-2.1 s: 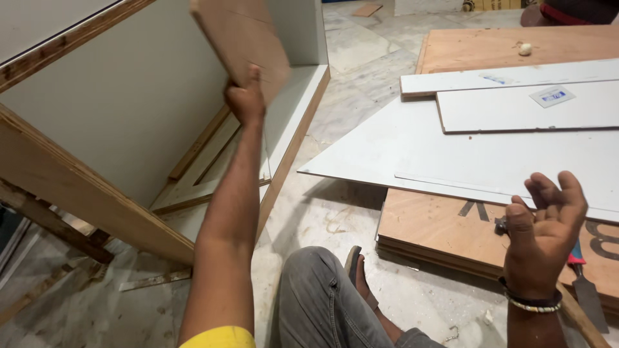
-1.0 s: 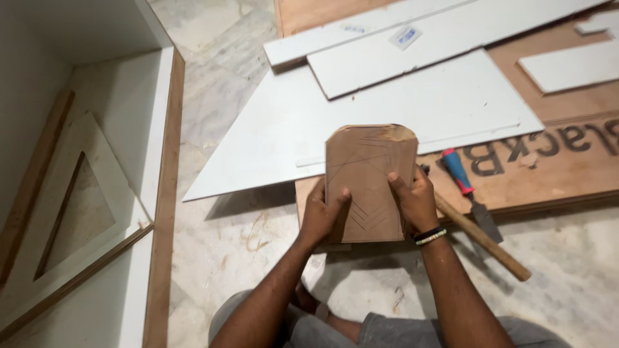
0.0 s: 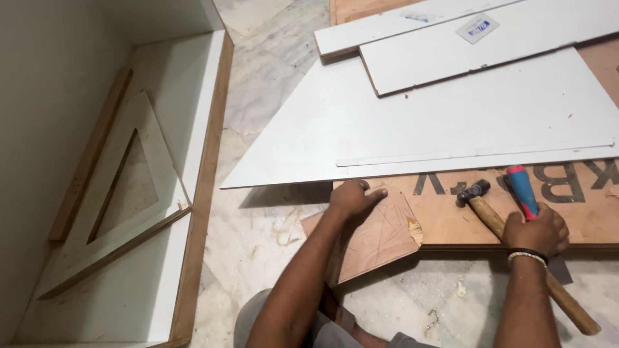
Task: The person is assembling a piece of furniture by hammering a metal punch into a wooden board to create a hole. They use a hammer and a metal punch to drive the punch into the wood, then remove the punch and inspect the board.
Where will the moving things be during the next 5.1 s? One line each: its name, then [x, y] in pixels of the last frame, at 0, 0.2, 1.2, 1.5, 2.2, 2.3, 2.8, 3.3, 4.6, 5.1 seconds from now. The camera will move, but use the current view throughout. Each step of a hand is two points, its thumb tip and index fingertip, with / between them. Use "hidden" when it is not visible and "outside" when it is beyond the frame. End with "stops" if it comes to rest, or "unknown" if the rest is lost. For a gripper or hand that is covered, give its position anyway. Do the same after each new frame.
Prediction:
small plywood board with rounded corners and one white face: [366, 235] [367, 232] [367, 236] [365, 236] [363, 231] [363, 233] [358, 224] [362, 223] [330, 227] [330, 245]
chisel with blue and red handle: [533, 218] [531, 221] [460, 202] [475, 206] [474, 214] [472, 214] [461, 173] [462, 170] [429, 183] [445, 195]
left hand: [385, 192]/[363, 188] [387, 196]/[372, 191] [388, 201]/[383, 191] [385, 201]/[383, 191] [395, 212]/[382, 188] [396, 211]/[383, 187] [410, 223]/[390, 185] [410, 223]/[393, 185] [390, 190]/[386, 169] [373, 216]/[357, 184]
right hand: [517, 214]/[539, 205] [515, 218]/[531, 208] [441, 201]/[441, 197] [452, 194]/[449, 195] [453, 195]/[449, 197] [449, 195]/[445, 196] [433, 167]/[424, 183] [427, 167]/[418, 183] [407, 178]/[398, 195] [425, 184]/[408, 200]

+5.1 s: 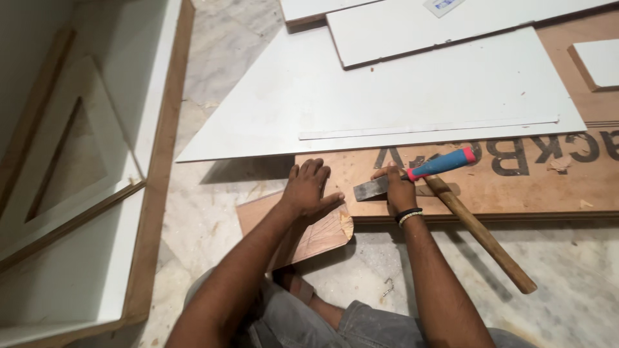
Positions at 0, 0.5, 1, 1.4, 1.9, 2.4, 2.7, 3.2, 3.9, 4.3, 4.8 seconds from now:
small plywood board with rounded corners and one white face: [300, 228] [300, 235] [292, 208] [283, 170] [287, 167] [288, 166] [287, 166] [292, 164] stops
chisel with blue and red handle: [411, 174] [412, 175] [413, 172] [446, 162] [440, 156] [400, 123] [386, 123] [370, 130] [378, 120] [379, 134] [397, 126]
left hand: [342, 197]/[326, 165] [330, 221]/[314, 189] [325, 196]/[321, 185] [330, 172]/[323, 162] [335, 173]/[329, 161] [337, 173]/[329, 160] [338, 171]/[331, 160] [342, 168]/[334, 166] [334, 164]/[331, 164] [336, 163]/[333, 165] [338, 160]/[334, 161]
right hand: [392, 163]/[376, 179] [394, 162]/[378, 179] [394, 160]/[379, 176] [426, 142]/[413, 147] [422, 137]/[408, 153] [379, 103]/[366, 126] [363, 104]/[354, 129] [343, 113]/[344, 137] [353, 109]/[353, 132] [350, 122]/[353, 144] [371, 116]/[367, 132]

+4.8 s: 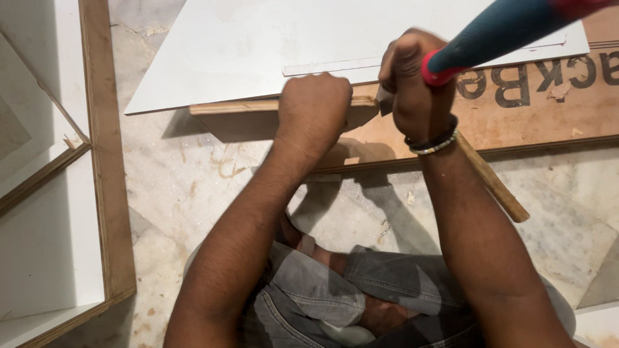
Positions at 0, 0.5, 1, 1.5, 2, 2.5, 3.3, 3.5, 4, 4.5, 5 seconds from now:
small plywood board with rounded corners and one white face: [281, 118] [288, 113] [297, 121] [303, 118] [305, 113] [298, 113] [293, 127] [291, 126] [327, 127] [320, 131] [320, 131]
chisel with blue and red handle: [437, 69] [460, 67] [424, 82] [430, 79] [426, 87] [442, 80] [473, 109] [488, 120] [508, 112] [426, 109] [427, 88]
left hand: [335, 111]/[331, 112] [340, 110]/[338, 111] [348, 105]/[346, 108] [352, 108]/[350, 109] [358, 105]/[356, 107] [357, 103]/[355, 108] [343, 125]/[338, 118] [344, 119]/[339, 107] [384, 170]/[373, 118] [458, 113]/[446, 91] [468, 72]/[450, 81]
right hand: [406, 55]/[385, 75] [428, 58]/[401, 79] [393, 56]/[386, 82] [403, 57]/[392, 82] [401, 67]/[390, 90] [415, 65]/[401, 86] [430, 90]/[446, 69] [452, 101]/[465, 87] [482, 86]/[488, 86] [399, 116]/[400, 109] [441, 153]/[459, 141]

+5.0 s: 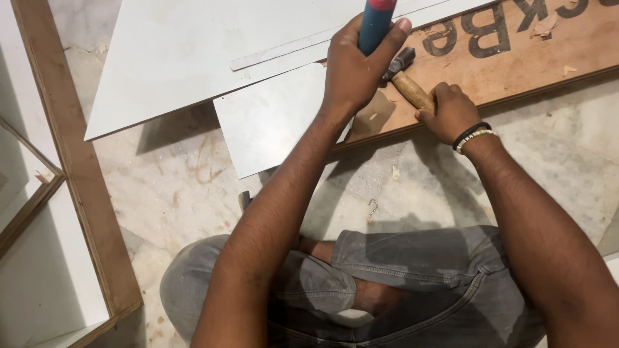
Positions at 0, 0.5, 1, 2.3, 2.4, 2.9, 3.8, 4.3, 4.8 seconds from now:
chisel with blue and red handle: [368, 53] [381, 54] [375, 57] [384, 70] [381, 70] [372, 69] [360, 74] [369, 76] [372, 69]
hammer with wooden handle: [445, 114] [443, 118] [442, 117] [563, 104] [606, 146] [614, 147] [607, 109] [438, 133] [432, 136]
left hand: [402, 28]/[392, 40] [419, 41]/[406, 56] [413, 42]/[404, 54] [418, 64]/[409, 67] [414, 63]/[405, 64] [406, 59]/[392, 71] [393, 59]/[379, 74] [403, 64]/[386, 69] [410, 54]/[394, 65]
right hand: [416, 117]/[433, 100] [415, 117]/[431, 100] [414, 117]/[431, 99] [530, 82]/[519, 67] [554, 76]/[538, 60] [541, 80]/[526, 71] [590, 53]/[566, 40] [423, 103]/[424, 105] [418, 108]/[419, 109]

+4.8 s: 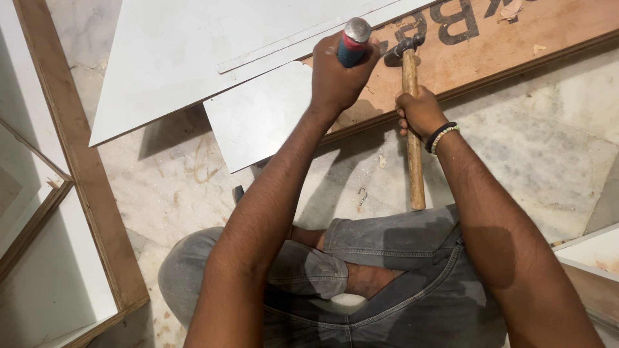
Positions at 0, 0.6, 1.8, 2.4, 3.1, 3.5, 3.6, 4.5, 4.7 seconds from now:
chisel with blue and red handle: [346, 62] [343, 66] [360, 71] [353, 82] [314, 96] [366, 104] [381, 89] outside [444, 41]
hammer with wooden handle: [413, 124] [414, 119] [527, 99] [472, 91] [431, 114] [458, 105] stops
left hand: [379, 45]/[367, 57] [369, 51]/[347, 44] [384, 67]/[371, 47] [382, 65]/[369, 77] [332, 75]/[335, 87] [350, 75]/[359, 72] [358, 82]/[361, 72] [386, 116]/[381, 110] [388, 117]/[386, 118]
right hand: [398, 98]/[399, 100] [397, 90]/[393, 94] [473, 118]/[467, 98] [448, 77]/[447, 77] [383, 113]/[386, 81] [365, 117]/[361, 118] [371, 99]/[365, 105] outside [424, 72]/[417, 67]

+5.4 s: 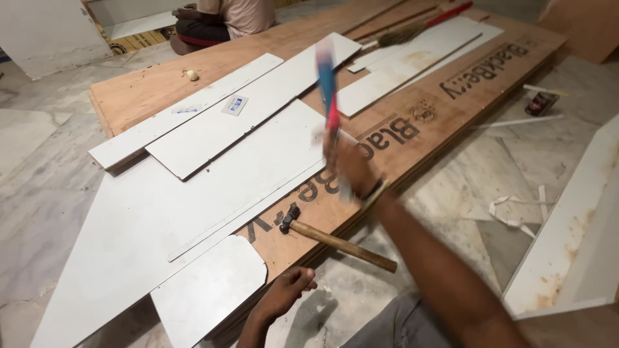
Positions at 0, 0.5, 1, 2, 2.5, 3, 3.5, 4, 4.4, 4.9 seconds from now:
chisel with blue and red handle: [333, 121] [311, 145] [312, 232] [318, 232] [327, 230] [332, 229] [327, 229] [317, 235] [313, 238] [313, 239]
left hand: [310, 271]/[312, 281] [308, 266]/[313, 275] [312, 272]/[315, 279] [313, 278]/[308, 294] [301, 273]/[300, 284] [292, 269]/[292, 278] [270, 268]/[245, 254] [271, 281]/[255, 250] [265, 271]/[257, 250] [266, 271]/[258, 251]
right hand: [331, 156]/[325, 154] [313, 169]/[303, 172] [307, 245]/[302, 247] [305, 245]/[302, 246] [311, 237]/[307, 239] [316, 234]/[310, 235] [314, 238]/[310, 239] [308, 249]/[306, 252] stops

